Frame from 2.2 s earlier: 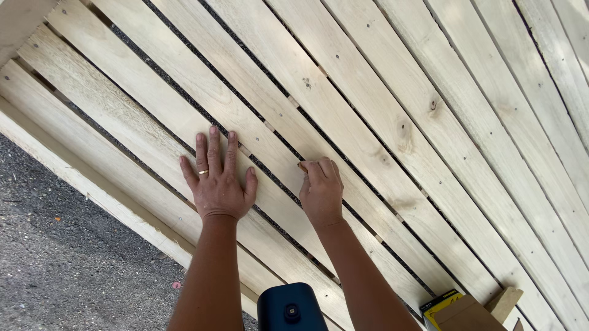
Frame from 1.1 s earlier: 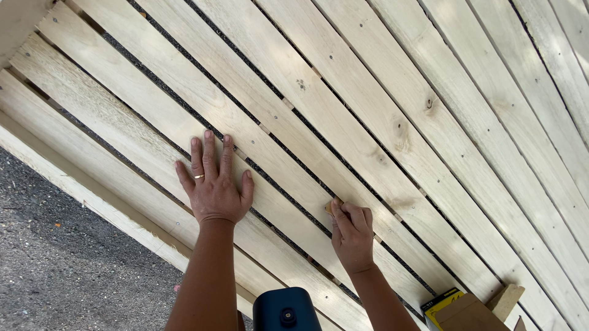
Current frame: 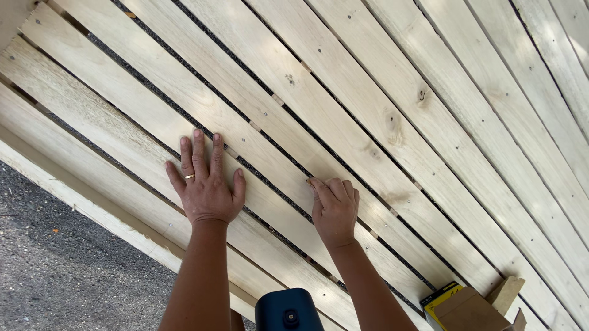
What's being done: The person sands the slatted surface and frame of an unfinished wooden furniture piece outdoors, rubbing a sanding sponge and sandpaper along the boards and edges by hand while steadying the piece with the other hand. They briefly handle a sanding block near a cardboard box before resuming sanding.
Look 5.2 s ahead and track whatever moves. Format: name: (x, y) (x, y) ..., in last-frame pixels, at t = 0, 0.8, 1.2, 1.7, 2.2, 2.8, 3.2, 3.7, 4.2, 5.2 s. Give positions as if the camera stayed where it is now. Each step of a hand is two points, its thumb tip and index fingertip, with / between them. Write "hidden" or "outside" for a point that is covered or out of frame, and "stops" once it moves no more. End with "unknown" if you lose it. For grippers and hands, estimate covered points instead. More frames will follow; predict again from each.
folded sandpaper with tan backing and black grit: (314, 184) (311, 184) (297, 177) (273, 166) (263, 161) (290, 180) (284, 171) (301, 189) (319, 204) (386, 195)
left hand: (237, 170)/(216, 135) (236, 170)/(216, 135) (229, 169)/(209, 135) (214, 166)/(188, 131) (207, 165)/(181, 128) (218, 167)/(193, 133) (220, 167)/(195, 133) (220, 167)/(196, 133) (224, 169)/(200, 135) (226, 171)/(202, 138)
right hand: (315, 185)/(313, 178) (315, 191)/(311, 180) (302, 184)/(299, 175) (277, 173)/(273, 162) (265, 167)/(264, 158) (286, 179)/(280, 169) (285, 176)/(284, 168) (294, 186)/(289, 177) (300, 200)/(300, 185) (376, 204)/(381, 193)

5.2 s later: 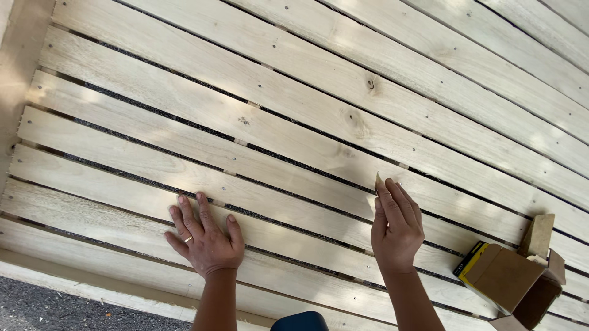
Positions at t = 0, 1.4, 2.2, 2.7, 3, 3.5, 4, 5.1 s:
folded sandpaper with tan backing and black grit: (381, 186) (262, 163) (175, 121) (157, 135) (205, 154) (185, 146) (313, 190) (200, 150)
left hand: (230, 216)/(199, 195) (231, 217)/(202, 193) (152, 234)/(94, 263) (162, 232)/(110, 260) (157, 233)/(104, 261) (159, 231)/(105, 259) (158, 227)/(102, 255) (139, 248)/(144, 256)
right hand: (375, 198)/(376, 186) (256, 185)/(236, 167) (173, 145)/(145, 127) (157, 156)/(131, 139) (210, 177)/(185, 162) (184, 164)/(159, 148) (302, 198)/(280, 179) (206, 164)/(176, 154)

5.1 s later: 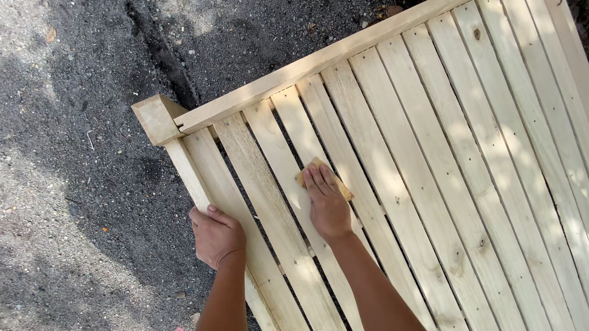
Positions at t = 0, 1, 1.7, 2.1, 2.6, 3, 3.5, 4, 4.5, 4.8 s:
folded sandpaper with tan backing and black grit: (322, 179) (303, 123) (290, 113) (339, 274) (301, 176) (335, 241) (314, 218) (342, 276) (282, 184) outside
left hand: (210, 205)/(199, 211) (210, 205)/(198, 212) (212, 211)/(200, 217) (218, 207)/(206, 214) (219, 199)/(207, 206) (222, 203)/(208, 207) (212, 198)/(202, 205) (200, 197)/(189, 206) (202, 198)/(190, 206) (208, 201)/(195, 208)
right hand: (315, 190)/(305, 168) (289, 137)/(284, 111) (278, 124)/(268, 99) (328, 274)/(319, 252) (294, 193)/(284, 169) (333, 251)/(318, 230) (295, 236)/(295, 206) (313, 300)/(328, 263) (255, 213)/(262, 177) outside/(314, 311)

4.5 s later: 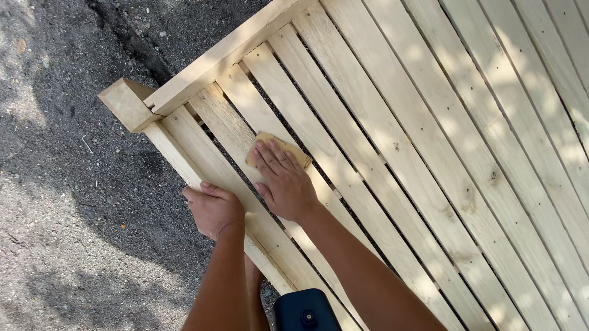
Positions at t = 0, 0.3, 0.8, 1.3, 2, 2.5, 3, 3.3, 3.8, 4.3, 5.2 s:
folded sandpaper with tan backing and black grit: (278, 153) (361, 287) (238, 118) (314, 232) (284, 158) (300, 166) (305, 175) (289, 174) (269, 146) (254, 145) (385, 266)
left hand: (203, 181)/(194, 191) (209, 183)/(199, 192) (213, 185)/(203, 196) (210, 189)/(201, 197) (211, 192)/(201, 199) (217, 193)/(205, 200) (215, 193)/(206, 200) (212, 193)/(201, 200) (211, 193)/(200, 201) (209, 192)/(198, 200) (341, 218)/(336, 207)
right hand: (256, 186)/(256, 149) (334, 303)/(333, 271) (216, 141)/(213, 103) (290, 252)/(295, 218) (276, 179)/(282, 155) (310, 171)/(311, 167) (317, 183)/(315, 176) (296, 185)/(296, 174) (280, 168)/(271, 147) (262, 164)/(254, 146) (400, 266)/(396, 262)

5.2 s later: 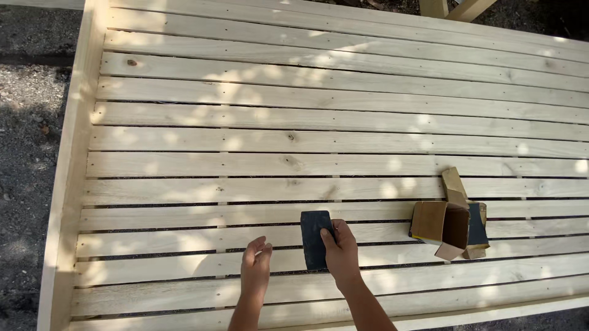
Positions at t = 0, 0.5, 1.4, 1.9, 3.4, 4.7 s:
folded sandpaper with tan backing and black grit: (317, 240) (350, 266) (332, 267) (323, 273) (343, 267) outside
left hand: (266, 244)/(263, 238) (343, 241)/(346, 249) (315, 253)/(323, 252) (304, 259)/(313, 256) (352, 272)/(342, 250) outside/(252, 312)
right hand: (323, 230)/(321, 229) (360, 254)/(356, 250) (347, 270)/(351, 268) (342, 270)/(345, 270) (332, 199)/(332, 180) (332, 193)/(334, 173)

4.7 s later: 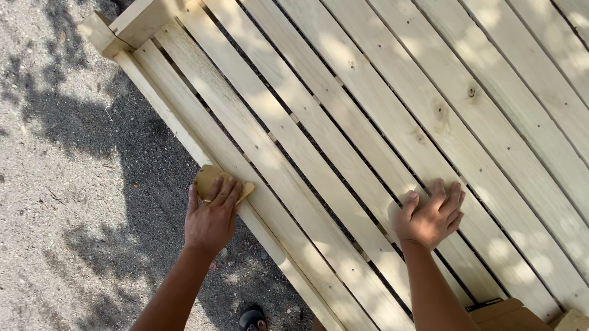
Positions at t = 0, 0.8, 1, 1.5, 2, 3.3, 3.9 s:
folded sandpaper with tan backing and black grit: (221, 186) (251, 202) (263, 205) (258, 157) (282, 208) (299, 239) (272, 202)
left hand: (244, 219)/(253, 197) (263, 228)/(274, 208) (271, 231)/(278, 208) (249, 169)/(251, 165) (253, 174)/(246, 171) (262, 172)/(252, 175) (258, 176)/(241, 177)
right hand: (415, 195)/(439, 182) (429, 196)/(453, 182) (427, 198)/(451, 184) (314, 191)/(317, 168) (293, 219)/(283, 199) (292, 242)/(285, 217) (280, 230)/(270, 205)

